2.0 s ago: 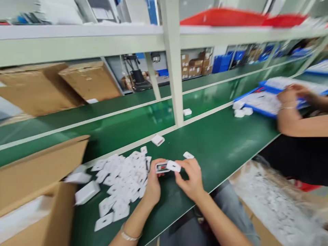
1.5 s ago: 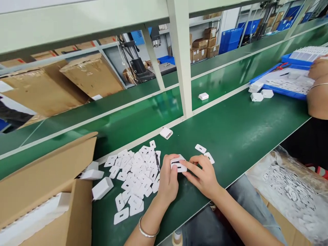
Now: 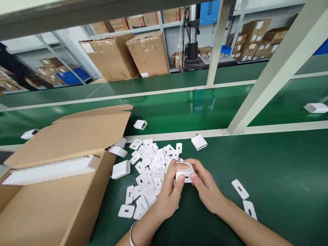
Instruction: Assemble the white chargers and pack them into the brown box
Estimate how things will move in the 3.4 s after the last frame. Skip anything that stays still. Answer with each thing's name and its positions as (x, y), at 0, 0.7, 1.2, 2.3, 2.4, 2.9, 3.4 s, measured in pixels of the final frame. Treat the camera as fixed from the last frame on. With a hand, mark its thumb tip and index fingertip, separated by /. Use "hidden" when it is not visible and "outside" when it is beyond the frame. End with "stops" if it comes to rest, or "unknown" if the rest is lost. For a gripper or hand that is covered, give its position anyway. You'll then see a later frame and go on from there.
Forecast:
white charger body: (184, 172) (185, 174) (185, 172) (178, 165) (182, 171) (190, 175) (189, 173)
white charger body: (140, 124) (140, 124) (140, 124) (214, 139) (218, 142) stops
white slotted charger cover: (184, 177) (186, 179) (185, 176) (178, 168) (182, 174) (191, 182) (188, 183)
left hand: (182, 174)/(189, 168) (181, 175)/(191, 171) (180, 170)/(189, 169) (171, 167)/(180, 160) (176, 172)/(184, 164) (184, 179)/(196, 173) (176, 169)/(186, 155)
right hand: (190, 172)/(182, 165) (189, 172)/(186, 172) (184, 178)/(184, 170) (211, 142)/(213, 133) (201, 155)/(199, 146) (192, 180)/(190, 168) (191, 184)/(189, 165)

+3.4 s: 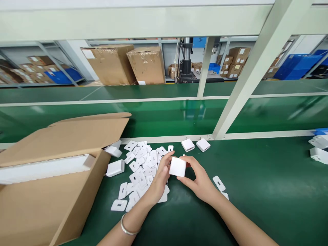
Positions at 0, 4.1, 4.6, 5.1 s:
white slotted charger cover: (225, 196) (225, 196) (225, 196) (232, 195)

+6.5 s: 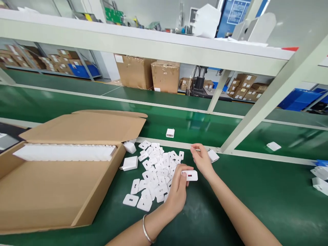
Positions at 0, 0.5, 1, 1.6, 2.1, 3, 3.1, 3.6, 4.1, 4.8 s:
white charger body: (189, 174) (188, 178) (187, 174) (196, 179) (197, 182) (197, 184) (197, 184) (195, 183) (198, 186) (199, 192)
white charger body: (170, 133) (183, 136) (198, 151) stops
white slotted charger cover: (190, 176) (189, 180) (188, 176) (197, 182) (199, 184) (199, 188) (199, 188) (198, 188) (200, 193) (202, 202)
left hand: (184, 170)/(193, 172) (182, 173)/(190, 173) (183, 172)/(191, 170) (195, 179)/(200, 175) (194, 180)/(203, 177) (199, 190)/(203, 181) (199, 190)/(203, 181) (193, 185)/(201, 181) (197, 195)/(203, 182) (196, 204)/(208, 190)
right hand: (191, 148)/(191, 148) (182, 139)/(185, 132) (204, 162)/(196, 160) (202, 177)/(195, 176) (200, 178)/(195, 178) (204, 183)/(196, 180) (202, 184)/(196, 180) (203, 185)/(195, 179) (202, 193)/(196, 178) (206, 203)/(196, 183)

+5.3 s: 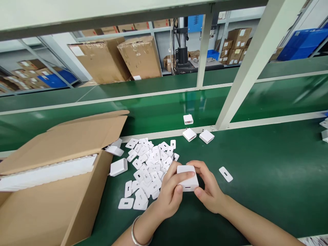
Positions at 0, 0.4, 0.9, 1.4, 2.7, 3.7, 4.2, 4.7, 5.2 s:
white charger body: (187, 178) (189, 174) (188, 171) (185, 165) (81, 169) (83, 160) (89, 157) (88, 158) (92, 155)
white slotted charger cover: (188, 189) (189, 180) (190, 178) hidden hidden hidden hidden hidden hidden
left hand: (182, 187)/(195, 174) (181, 181)/(192, 168) (180, 179)/(194, 169) (185, 163)/(190, 157) (89, 175)/(92, 158) (92, 172)/(84, 153) (94, 171)/(94, 144) (94, 170)/(95, 146) (98, 159)/(96, 147)
right hand: (194, 188)/(187, 169) (190, 179)/(187, 168) (190, 174)/(187, 164) (188, 167)/(190, 151) (184, 164)/(185, 151) (184, 168)/(183, 156) (184, 168)/(183, 156) outside/(73, 216) (94, 220)/(84, 224)

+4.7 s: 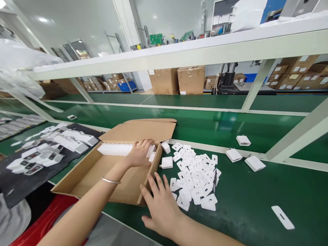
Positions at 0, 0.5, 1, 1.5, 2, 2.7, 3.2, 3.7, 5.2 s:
white charger body: hidden hidden hidden hidden (175, 132) (175, 132) (201, 137) (218, 146) (238, 189)
white slotted charger cover: (282, 217) (282, 217) (282, 217) (282, 217) (282, 217) (282, 217) (282, 217) (281, 207) (247, 198)
left hand: (150, 161)/(154, 142) (153, 153)/(154, 144) (153, 153)/(157, 146) (154, 149)/(153, 140) (155, 145)/(155, 138) (170, 138)/(170, 133) (207, 142)/(205, 132) (225, 143)/(224, 141) (245, 196)/(241, 179)
right hand: (138, 220)/(141, 190) (145, 202)/(140, 201) (140, 209)/(139, 203) (139, 211)/(138, 204) (138, 211)/(138, 204) (129, 222)/(122, 200) (248, 214)/(245, 210) (286, 209)/(284, 219) (249, 194)/(241, 181)

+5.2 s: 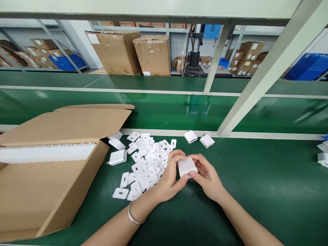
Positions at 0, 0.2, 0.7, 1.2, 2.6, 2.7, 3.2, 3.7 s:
white charger body: (187, 167) (188, 165) (187, 165) (187, 165) (186, 166) (187, 166) (191, 160) (174, 147)
white slotted charger cover: (189, 175) (190, 173) (188, 170) (188, 167) (187, 172) (188, 173) (189, 168) (170, 156)
left hand: (188, 173)/(187, 158) (189, 173)/(193, 162) (183, 167)/(193, 163) (175, 161)/(192, 159) (182, 168)/(192, 163) (181, 169)/(193, 162) (181, 161)/(185, 147) (175, 153)/(171, 137)
right hand: (190, 171)/(187, 160) (190, 170)/(191, 157) (193, 165)/(189, 158) (191, 163)/(188, 159) (187, 172)/(188, 159) (191, 168)/(189, 157) (192, 165)/(192, 152) (195, 161)/(196, 147)

